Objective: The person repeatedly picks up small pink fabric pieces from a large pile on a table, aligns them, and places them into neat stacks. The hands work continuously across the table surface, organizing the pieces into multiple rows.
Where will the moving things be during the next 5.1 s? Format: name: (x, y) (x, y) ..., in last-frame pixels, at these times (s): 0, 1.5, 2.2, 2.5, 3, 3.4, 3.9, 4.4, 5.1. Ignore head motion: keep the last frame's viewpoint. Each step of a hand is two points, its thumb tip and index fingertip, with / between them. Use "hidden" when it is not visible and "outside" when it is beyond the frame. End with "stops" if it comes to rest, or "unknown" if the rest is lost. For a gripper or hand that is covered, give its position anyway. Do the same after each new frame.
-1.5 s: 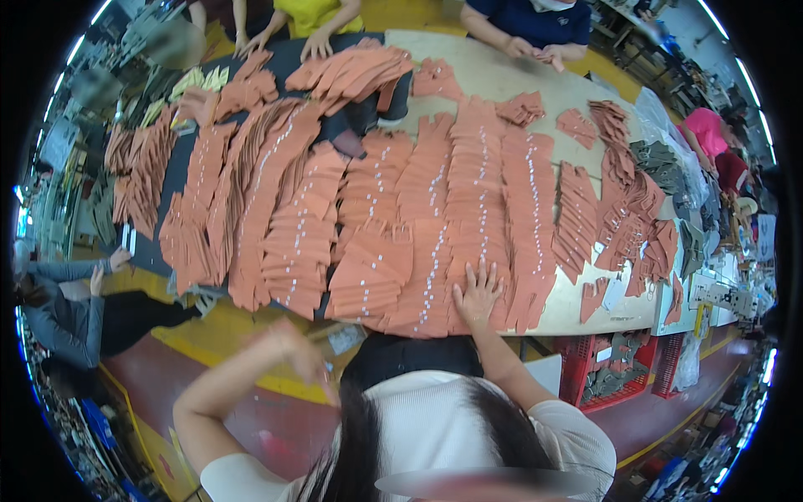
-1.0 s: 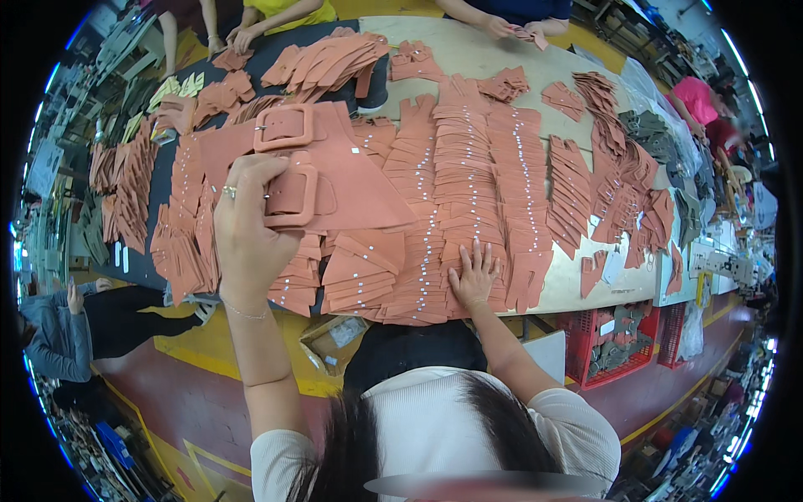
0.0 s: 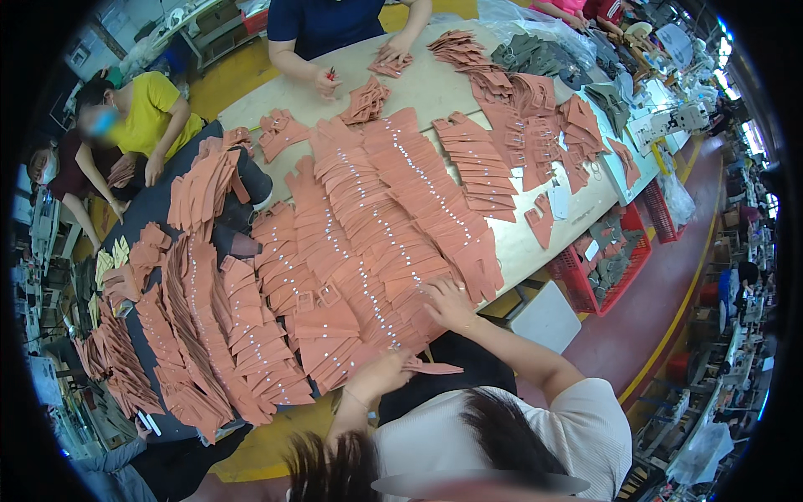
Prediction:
pink double-buckle fabric piece: (430, 368) (325, 255) stops
thick stack of pink buckle pieces: (366, 102) (366, 102) (366, 102) (366, 102) (367, 108) (368, 106) (378, 108) (379, 95) (432, 225)
left hand: (412, 371)/(412, 359) (392, 394)/(395, 399) (410, 375)/(414, 376) (398, 364)/(396, 365) (367, 260)/(372, 270) (355, 96)/(347, 109) (380, 90)/(370, 107) (365, 80)/(371, 82) (399, 230)/(411, 216)
right hand: (426, 309)/(423, 290) (482, 346)/(489, 346) (521, 209)/(522, 211) (400, 128)/(399, 134) (370, 102)/(391, 110) (380, 103)/(395, 111) (391, 98)/(391, 107) (390, 78)/(393, 72) (454, 244)/(454, 204)

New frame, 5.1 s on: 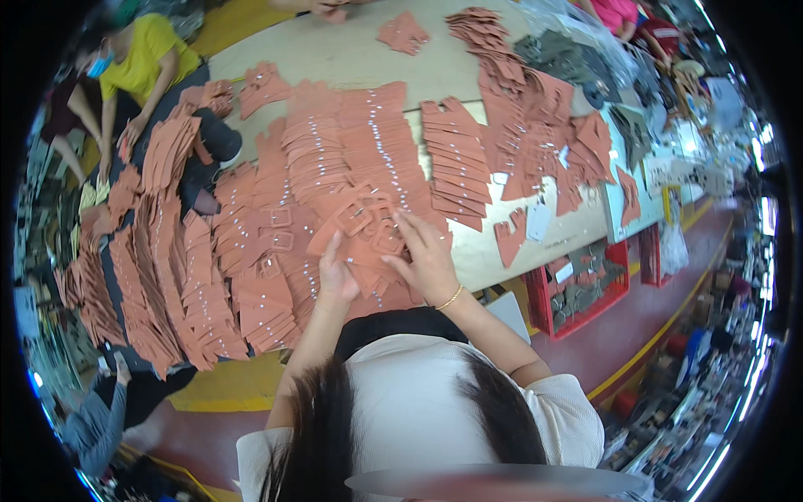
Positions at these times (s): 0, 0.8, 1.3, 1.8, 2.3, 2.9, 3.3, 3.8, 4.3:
thick stack of pink buckle pieces: (364, 236) (387, 260) (402, 256) (410, 258) (417, 253) (416, 244) (398, 257) (401, 261) (420, 261)
white card tag: (538, 222) (534, 223) (532, 223) (531, 222) (540, 218) (555, 195) stops
left hand: (335, 229)/(357, 212) (358, 254)/(382, 244) (371, 248)/(394, 245) (379, 252)/(403, 249) (388, 245)/(408, 240) (387, 241)/(405, 233) (379, 256)/(394, 247) (378, 257)/(394, 250) (404, 262)/(418, 273)
right hand: (388, 257)/(396, 216) (523, 207)/(526, 192) (528, 226)/(546, 222) (525, 228)/(531, 228) (538, 220)/(544, 222) (425, 277)/(438, 222) (509, 222)/(509, 226) (509, 237)/(515, 246) (506, 256)/(510, 264)

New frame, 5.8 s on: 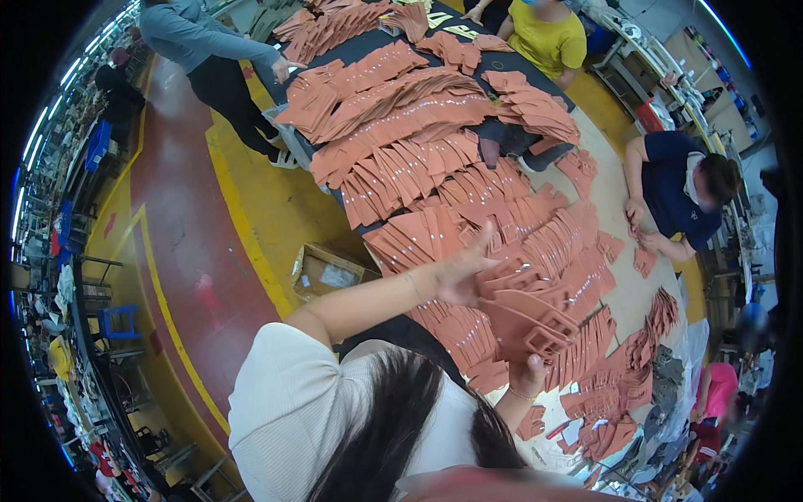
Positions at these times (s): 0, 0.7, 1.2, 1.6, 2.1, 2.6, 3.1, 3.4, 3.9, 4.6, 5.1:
thick stack of pink buckle pieces: (524, 314) (505, 387) (519, 393) (514, 384) (500, 380) (507, 391) (518, 394) (504, 391) (510, 387) (518, 388) (518, 387)
pink double-buckle fabric piece: hidden hidden hidden (596, 422) (570, 424) (542, 420) (597, 447) (597, 447) (597, 447) hidden hidden
pink double-buckle fabric piece: hidden hidden hidden hidden hidden hidden hidden (537, 394) (537, 407) (547, 415) (547, 415)
left hand: (490, 227)/(527, 273) (496, 350)/(518, 361) (508, 361)/(524, 366) (512, 351)/(532, 354) (499, 344)/(507, 354) (510, 354)/(518, 364) (516, 357)/(522, 366) (512, 351)/(516, 361) (517, 353)/(516, 363) (525, 356)/(524, 363) (524, 348)/(522, 356)
right hand: (531, 361)/(555, 323) (522, 399)/(535, 374) (528, 405)/(561, 389) (575, 427)/(592, 415) (559, 420)/(568, 413) (538, 419)/(547, 415) (539, 404)/(553, 395) (563, 417)/(568, 412) (556, 419)/(557, 417) (543, 397)/(544, 393) (545, 390)/(551, 383)

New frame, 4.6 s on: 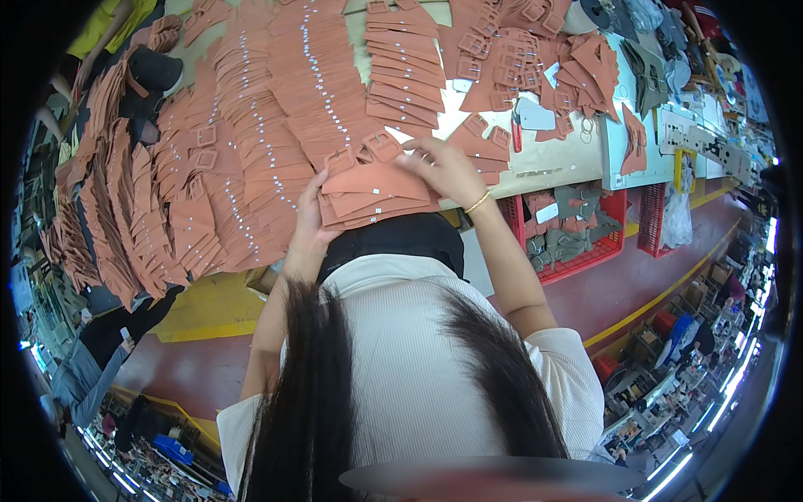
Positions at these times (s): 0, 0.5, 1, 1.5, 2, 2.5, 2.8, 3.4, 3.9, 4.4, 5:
thick stack of pink buckle pieces: (374, 188) (372, 187) (381, 177) (364, 164) (353, 142) (361, 126) (353, 120) (355, 137) (366, 122) (378, 132) (374, 114)
pink double-buckle fabric piece: hidden hidden (380, 153) (394, 0) outside outside outside hidden hidden hidden hidden
pink double-buckle fabric piece: hidden hidden hidden hidden hidden hidden (367, 32) outside outside hidden hidden
left hand: (323, 170)/(350, 163) (317, 165)/(343, 160) (328, 163)/(351, 155) (320, 149)/(340, 144) (306, 132)/(329, 125) (323, 113)/(337, 110) (319, 115)/(329, 109) (322, 133)/(334, 123) (334, 110)/(349, 107) (349, 122)/(357, 116) (348, 106)/(359, 95)
right hand: (408, 157)/(414, 148) (396, 152)/(401, 133) (404, 132)/(405, 124) outside (406, 23)/(413, 23) (378, 101)/(391, 97) (381, 33)/(389, 30) outside (381, 99)/(382, 97) outside outside

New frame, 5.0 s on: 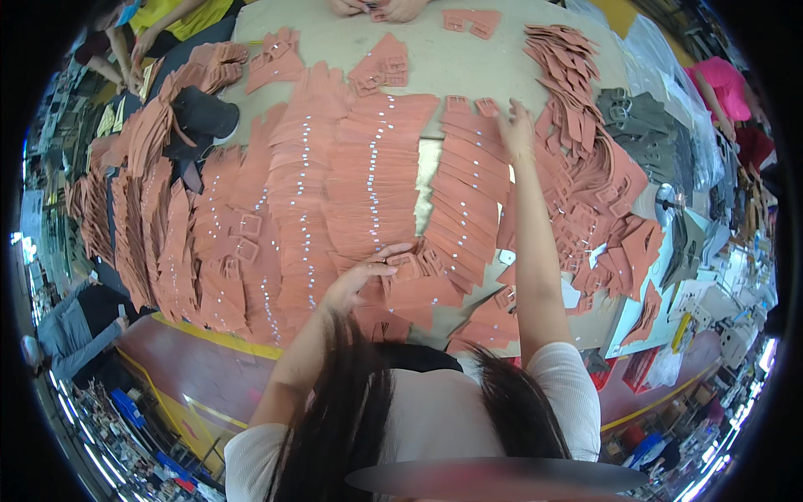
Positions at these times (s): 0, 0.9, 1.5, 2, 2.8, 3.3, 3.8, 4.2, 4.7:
thick stack of pink buckle pieces: (418, 285) (423, 270) (399, 279) (380, 322) (399, 305) (414, 286) (411, 259) (419, 287) (409, 289)
pink double-buckle fabric piece: hidden hidden (444, 236) (380, 265) (414, 221) (475, 102) (485, 110) (485, 110) hidden
pink double-buckle fabric piece: hidden hidden hidden hidden hidden hidden hidden (447, 267) (477, 85)
left hand: (396, 274)/(409, 251) (393, 262)/(402, 245) (380, 260)/(391, 242) (386, 286)/(394, 267) (394, 286)/(403, 261) (393, 282)/(407, 257) (389, 254)/(403, 225) (398, 276)/(412, 252) (394, 281)/(412, 266)
right hand: (494, 113)/(506, 105) (445, 251)/(454, 239) (436, 246)/(437, 230) (374, 268)/(365, 259) (414, 224)/(413, 221) (496, 98)/(495, 91) (460, 180)/(455, 185) (464, 256)/(467, 252) (500, 90)/(502, 78)

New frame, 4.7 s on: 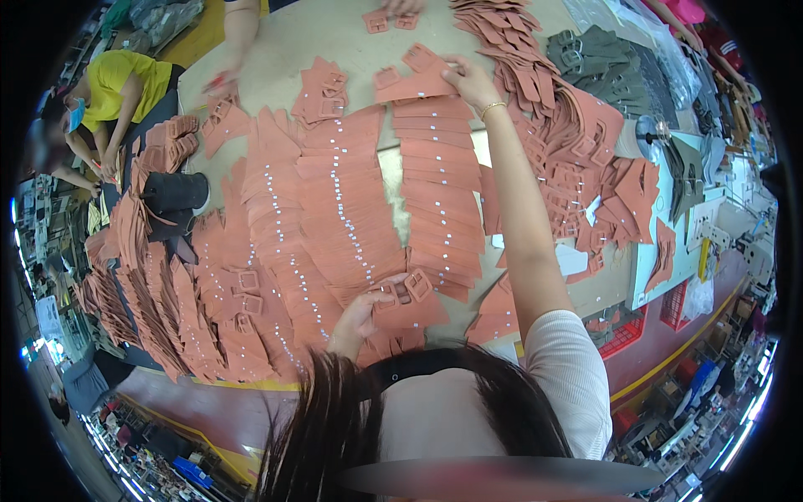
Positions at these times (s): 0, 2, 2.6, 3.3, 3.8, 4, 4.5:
left hand: (392, 298)/(407, 278) (363, 216)/(345, 194) (363, 216)/(345, 193) (365, 224)/(348, 196) (374, 256)/(364, 228) (375, 258)/(365, 232) (381, 268)/(372, 242)
right hand: (440, 77)/(439, 64) (444, 65)/(441, 61) (465, 97)/(476, 82) (433, 338)/(428, 322) (436, 341)/(432, 325) (413, 297)/(414, 285) (337, 75)/(363, 69)

